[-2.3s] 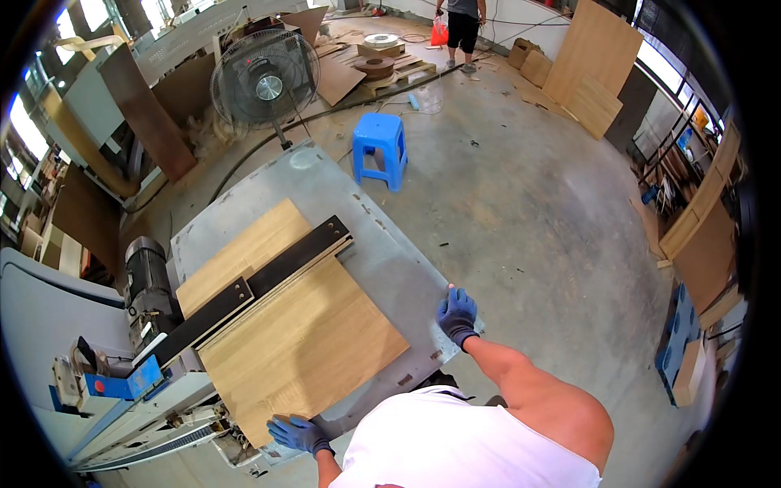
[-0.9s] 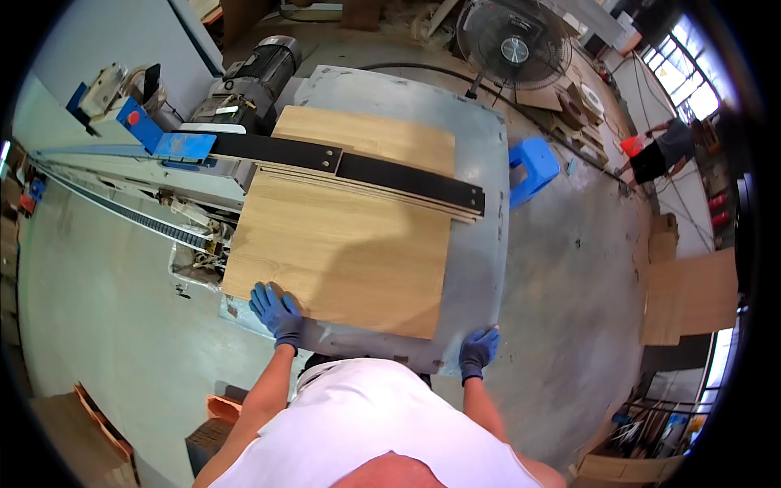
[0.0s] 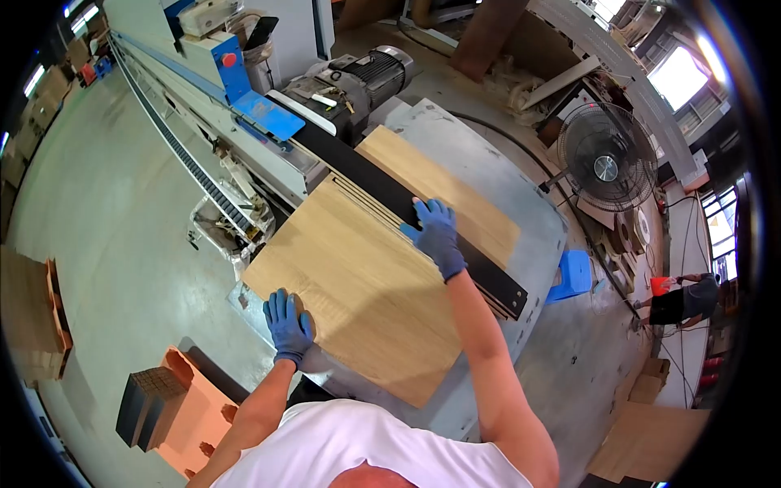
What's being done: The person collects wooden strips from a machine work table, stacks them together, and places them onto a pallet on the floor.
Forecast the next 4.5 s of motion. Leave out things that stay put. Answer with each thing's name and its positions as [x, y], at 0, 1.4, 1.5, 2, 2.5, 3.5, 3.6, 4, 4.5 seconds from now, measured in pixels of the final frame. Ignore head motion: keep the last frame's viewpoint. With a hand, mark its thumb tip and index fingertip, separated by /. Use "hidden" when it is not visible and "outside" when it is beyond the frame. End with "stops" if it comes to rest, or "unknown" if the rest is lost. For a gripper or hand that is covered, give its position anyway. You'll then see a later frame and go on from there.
stack of black wooden strips: [421, 229] [417, 230] [412, 236] [387, 322] [381, 342] [393, 352] [385, 358] [355, 372] [355, 369]
left hand: [306, 315]/[292, 297] [307, 314]/[293, 294] [306, 314]/[292, 294] [254, 330]/[253, 321] [265, 277]/[280, 291] [295, 294]/[295, 307] [278, 302]/[280, 314] [237, 322]/[248, 328] [244, 325]/[251, 331]
right hand: [405, 228]/[417, 201] [405, 211]/[413, 211] [401, 225]/[409, 217] [371, 325]/[376, 299] [425, 313]/[435, 294] [518, 330]/[507, 334] [512, 332]/[502, 336] [486, 338]/[477, 342] [484, 332]/[474, 339]

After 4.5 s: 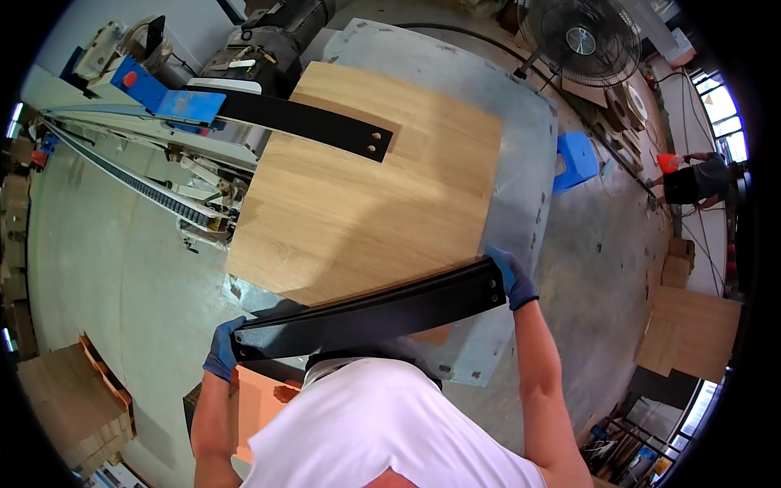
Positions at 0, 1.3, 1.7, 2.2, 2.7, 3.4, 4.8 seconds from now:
stack of black wooden strips: [372, 317] [338, 247] [337, 251] [341, 252] [329, 355] [287, 460] [216, 425]
left hand: [238, 318]/[249, 320] [232, 215]/[249, 201] [234, 214]/[250, 201] [232, 220]/[248, 208] [224, 360]/[228, 347] outside [210, 454]/[213, 451]
right hand: [490, 248]/[480, 257] [519, 262]/[513, 242] [518, 261]/[514, 246] [518, 261]/[510, 247] [493, 281]/[482, 274] [270, 358]/[275, 358] [204, 364]/[208, 363]

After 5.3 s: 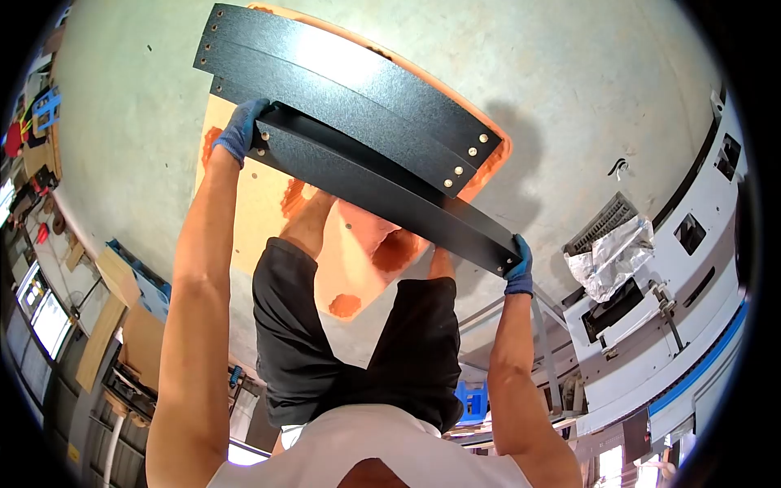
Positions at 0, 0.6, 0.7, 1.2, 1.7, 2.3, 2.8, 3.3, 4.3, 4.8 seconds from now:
stack of black wooden strips: [384, 189] [381, 188] [377, 185] [341, 162] [325, 155] [348, 161] [313, 138] [297, 136] [295, 140] [302, 136]
left hand: [266, 98]/[274, 105] [262, 156]/[290, 148] [285, 158]/[311, 146] [285, 131]/[288, 118] [196, 104]/[202, 103] [205, 79]/[211, 78] [208, 80]/[213, 79] [208, 97]/[209, 79] [209, 105]/[212, 105] [259, 137]/[290, 120]
right hand: [518, 237]/[511, 233] [516, 243]/[509, 239] [514, 240]/[506, 236] [490, 216]/[476, 211] [485, 210]/[467, 202] [489, 214]/[472, 204] [480, 206]/[462, 197] [463, 186]/[448, 175] [467, 190]/[449, 181] [383, 211]/[405, 169]

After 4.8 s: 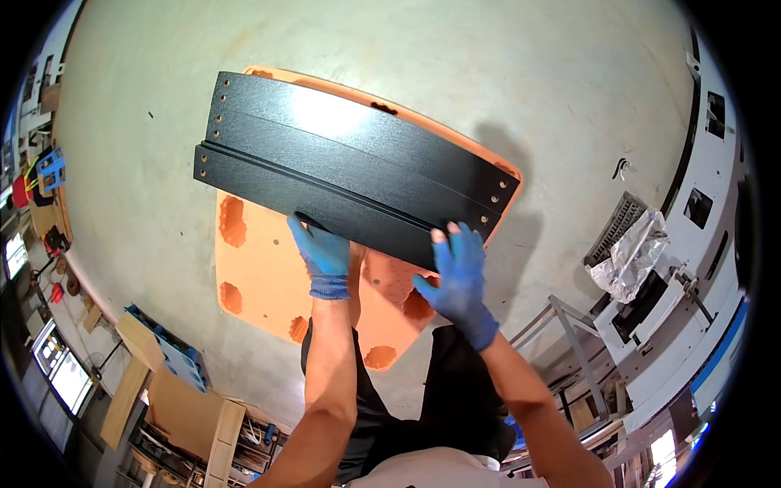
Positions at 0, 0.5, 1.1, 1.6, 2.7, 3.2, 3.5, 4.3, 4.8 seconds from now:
stack of black wooden strips: [330, 205] [342, 209] [341, 223] stops
black wooden strip: hidden [341, 215] [331, 311] [340, 223] [362, 203] stops
left hand: [291, 213]/[318, 192] [318, 218]/[311, 207] [318, 312]/[321, 309] [326, 227]/[328, 221] [340, 206]/[340, 206] [340, 204]/[344, 204] [339, 203]/[343, 205] [342, 206]/[344, 203] [431, 309]/[431, 312]
right hand: [424, 273]/[441, 231] [413, 252]/[410, 227] [416, 359]/[421, 331] [423, 268]/[424, 262] [433, 238]/[433, 229] [434, 226]/[434, 224] [434, 227]/[435, 225] [436, 227]/[437, 229] [504, 298]/[502, 305]

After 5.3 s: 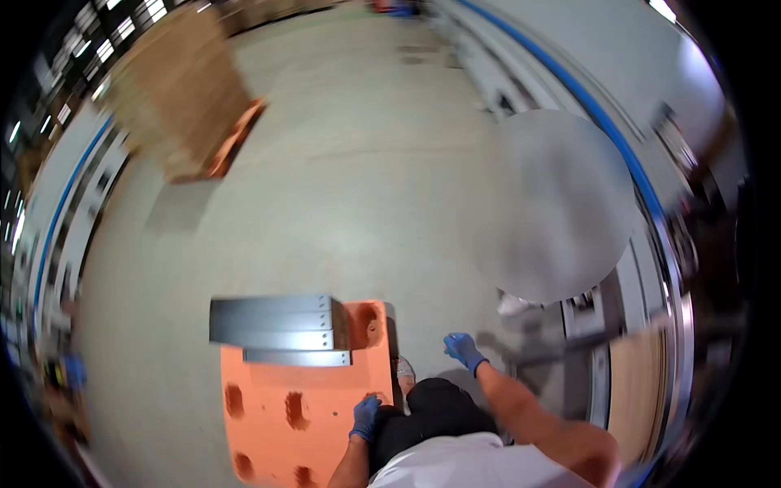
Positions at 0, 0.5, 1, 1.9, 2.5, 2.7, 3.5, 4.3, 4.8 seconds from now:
left hand: [374, 399]/[379, 400] [388, 464]/[390, 462] [437, 456]/[435, 452] [614, 389]/[614, 374] [627, 377]/[631, 360] [631, 379]/[634, 362] stops
right hand: [444, 344]/[446, 348] [521, 442]/[518, 444] [562, 452]/[558, 451] outside outside outside stops

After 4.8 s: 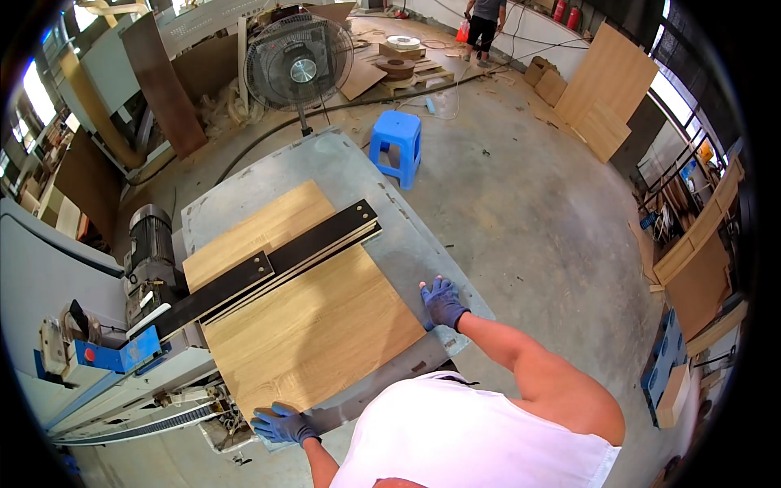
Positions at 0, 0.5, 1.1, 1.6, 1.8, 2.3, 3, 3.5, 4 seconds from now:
stack of black wooden strips: [294, 256] [294, 256] [294, 256] [294, 256] [294, 256] [294, 256] [280, 267] stops

